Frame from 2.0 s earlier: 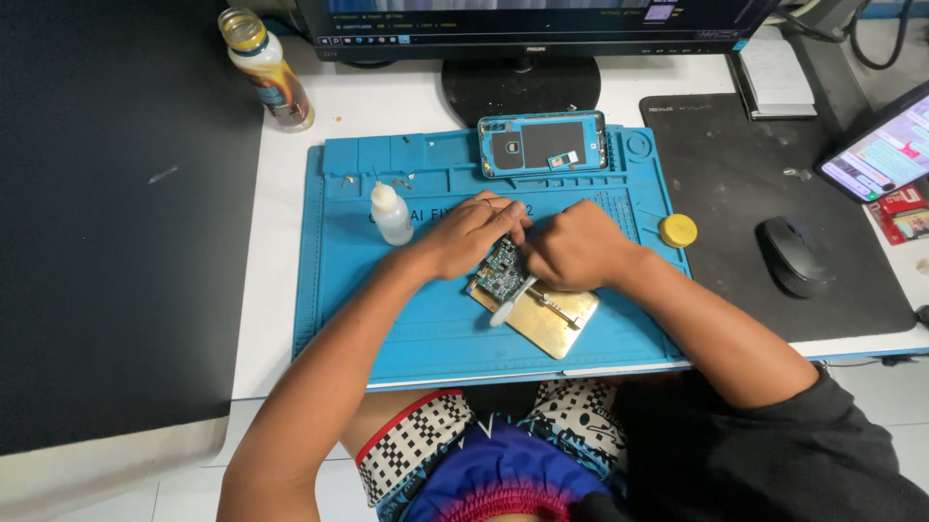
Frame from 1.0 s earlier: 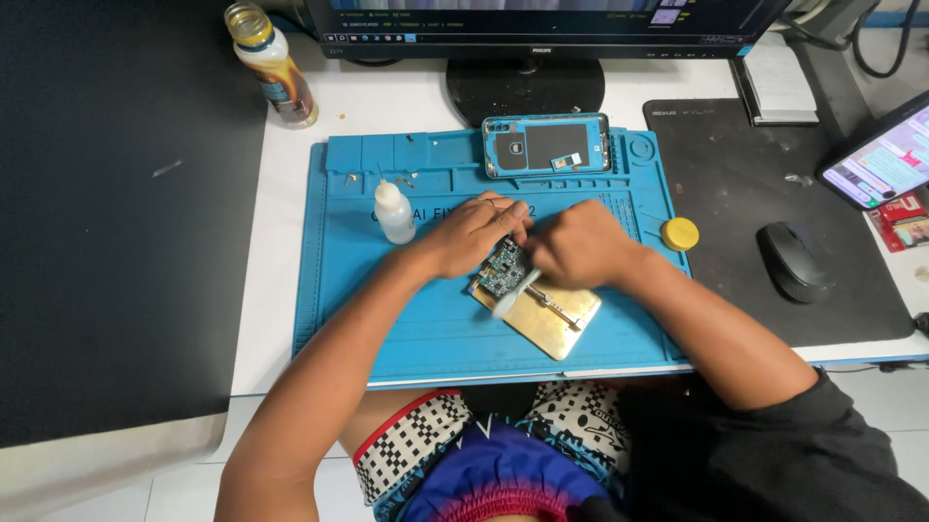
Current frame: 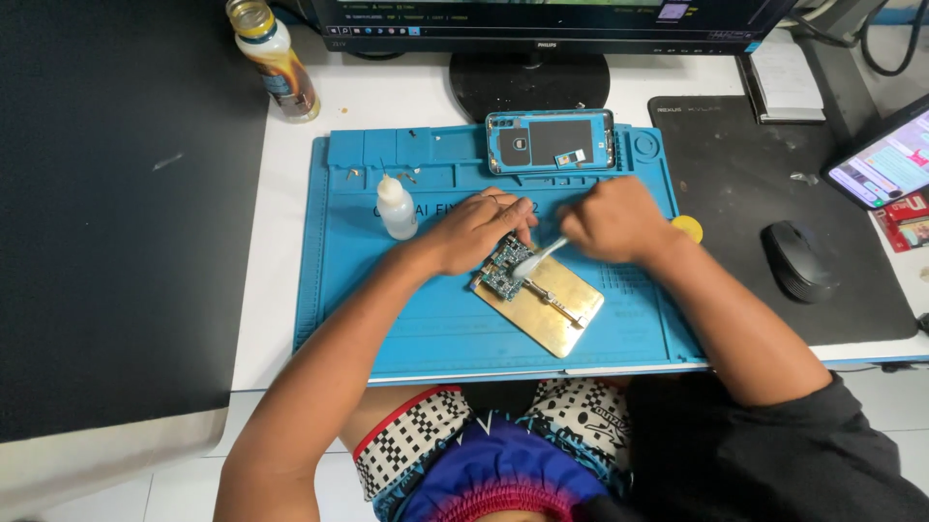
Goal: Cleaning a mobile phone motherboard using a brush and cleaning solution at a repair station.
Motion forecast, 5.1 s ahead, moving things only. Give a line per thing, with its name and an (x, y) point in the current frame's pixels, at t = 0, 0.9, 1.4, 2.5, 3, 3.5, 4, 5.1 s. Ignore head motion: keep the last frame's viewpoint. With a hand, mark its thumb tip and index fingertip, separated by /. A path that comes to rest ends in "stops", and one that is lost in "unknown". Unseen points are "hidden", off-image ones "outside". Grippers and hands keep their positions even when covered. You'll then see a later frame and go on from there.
white and pale blue toothbrush: (541, 255) (550, 244) (551, 242) (509, 287) (518, 279) (533, 245) (531, 248) (518, 273)
right hand: (557, 222)/(603, 234) (567, 209)/(611, 226) (572, 208)/(614, 223) (514, 245)/(557, 253) (531, 234)/(574, 248) (558, 208)/(597, 228) (557, 208)/(595, 230) (534, 230)/(577, 247)

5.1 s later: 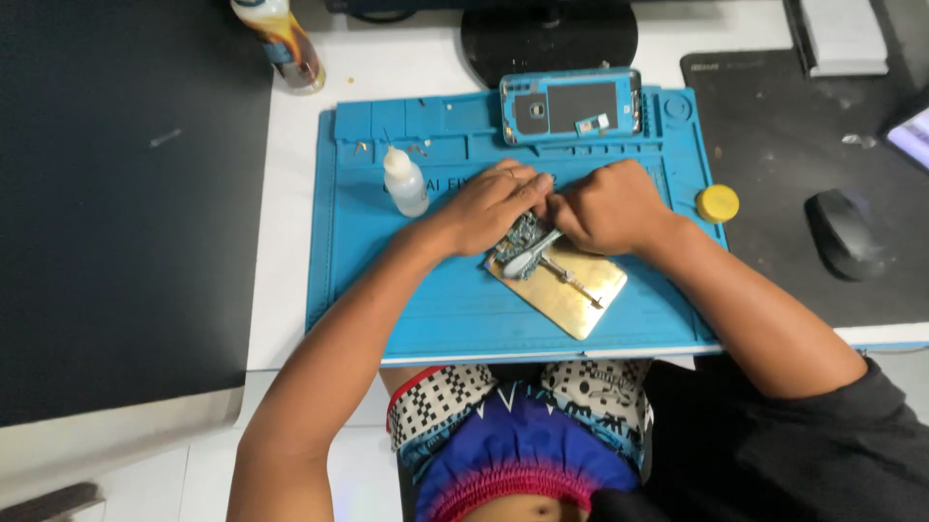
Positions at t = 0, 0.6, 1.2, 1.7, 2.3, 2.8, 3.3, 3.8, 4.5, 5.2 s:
white and pale blue toothbrush: (534, 251) (557, 222) (531, 265) (544, 228) (532, 246) (535, 251) (561, 202) (549, 230) (557, 213) (545, 237)
right hand: (551, 206)/(597, 222) (581, 174)/(625, 202) (545, 219)/(592, 235) (570, 192)/(615, 207) (557, 203)/(602, 223) (553, 205)/(600, 225) (586, 164)/(630, 189) (573, 190)/(615, 212) (584, 170)/(627, 197) (566, 197)/(607, 212)

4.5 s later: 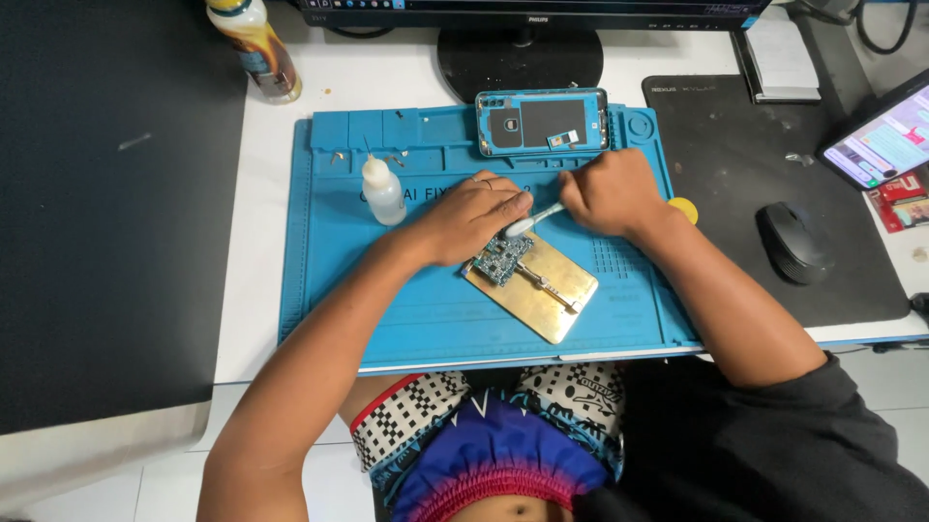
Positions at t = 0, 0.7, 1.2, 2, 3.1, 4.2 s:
white and pale blue toothbrush: (536, 219) (524, 242) (539, 219) (533, 231) (521, 264) (542, 244)
right hand: (561, 178)/(601, 204) (544, 203)/(583, 219) (563, 180)/(605, 202) (553, 188)/(598, 210) (527, 220)/(577, 232) (552, 200)/(597, 217)

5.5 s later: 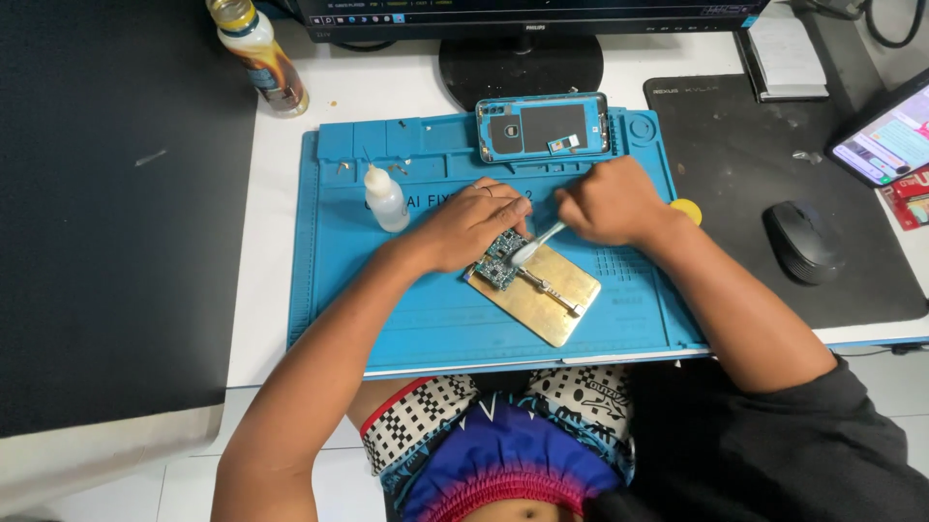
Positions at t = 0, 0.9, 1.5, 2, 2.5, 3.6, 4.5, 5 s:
white and pale blue toothbrush: (539, 242) (548, 223) (536, 236) (525, 262) (520, 275) (544, 226) stops
right hand: (555, 198)/(599, 217) (569, 182)/(613, 203) (550, 199)/(597, 208) (533, 217)/(582, 228) (524, 227)/(570, 237) (563, 181)/(604, 200) stops

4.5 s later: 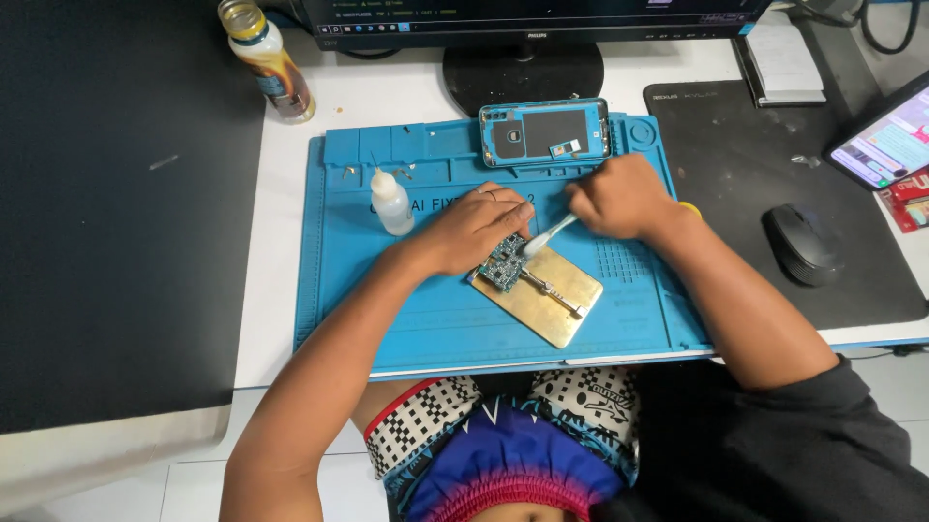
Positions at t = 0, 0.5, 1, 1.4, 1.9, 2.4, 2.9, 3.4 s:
white and pale blue toothbrush: (550, 233) (548, 235) (551, 232) (536, 256) (531, 260) (531, 254) (543, 236) (537, 237)
right hand: (564, 190)/(608, 212) (563, 192)/(608, 211) (569, 188)/(611, 210) (547, 213)/(590, 229) (543, 219)/(587, 229) (543, 210)/(588, 227) (561, 196)/(605, 213) (559, 195)/(594, 212)

